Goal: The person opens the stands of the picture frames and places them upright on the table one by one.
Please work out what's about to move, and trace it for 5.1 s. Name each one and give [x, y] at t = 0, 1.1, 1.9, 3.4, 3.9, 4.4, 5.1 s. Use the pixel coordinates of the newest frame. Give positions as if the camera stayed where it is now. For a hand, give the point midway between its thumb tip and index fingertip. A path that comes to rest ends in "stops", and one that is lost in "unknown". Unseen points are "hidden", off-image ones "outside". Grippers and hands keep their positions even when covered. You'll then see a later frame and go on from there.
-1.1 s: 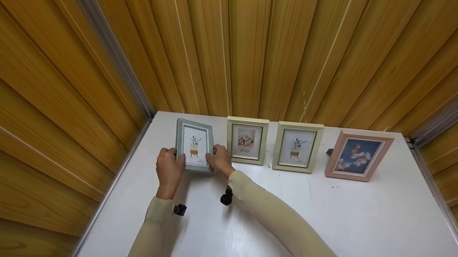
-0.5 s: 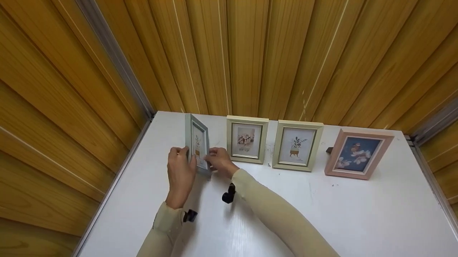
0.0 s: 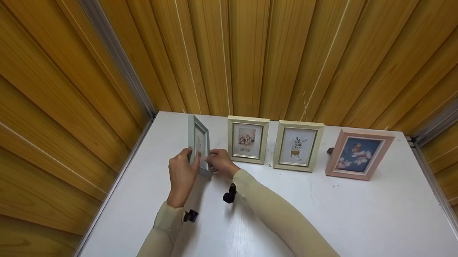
blue-gray picture frame: [200, 146] [201, 143] [205, 142] [209, 142] stops
right hand: [209, 158] [206, 130] [206, 130] [209, 130] stops

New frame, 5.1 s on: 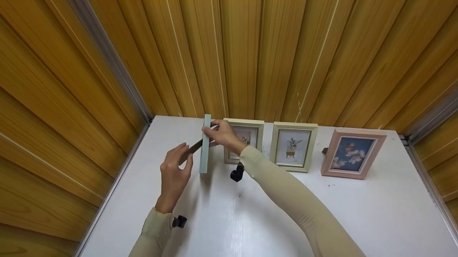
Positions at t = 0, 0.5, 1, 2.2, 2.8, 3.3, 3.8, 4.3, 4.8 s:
blue-gray picture frame: [205, 143] [206, 143] [205, 145] [193, 140] [189, 139] [190, 140] [191, 139] [195, 138] [197, 140]
left hand: [194, 153] [209, 156] [208, 160] [188, 154] [178, 154] [176, 155] [177, 149] [184, 147] [186, 147]
right hand: [207, 131] [207, 131] [206, 133] [208, 133] [209, 142] [210, 144] [212, 141] [216, 141] [218, 143]

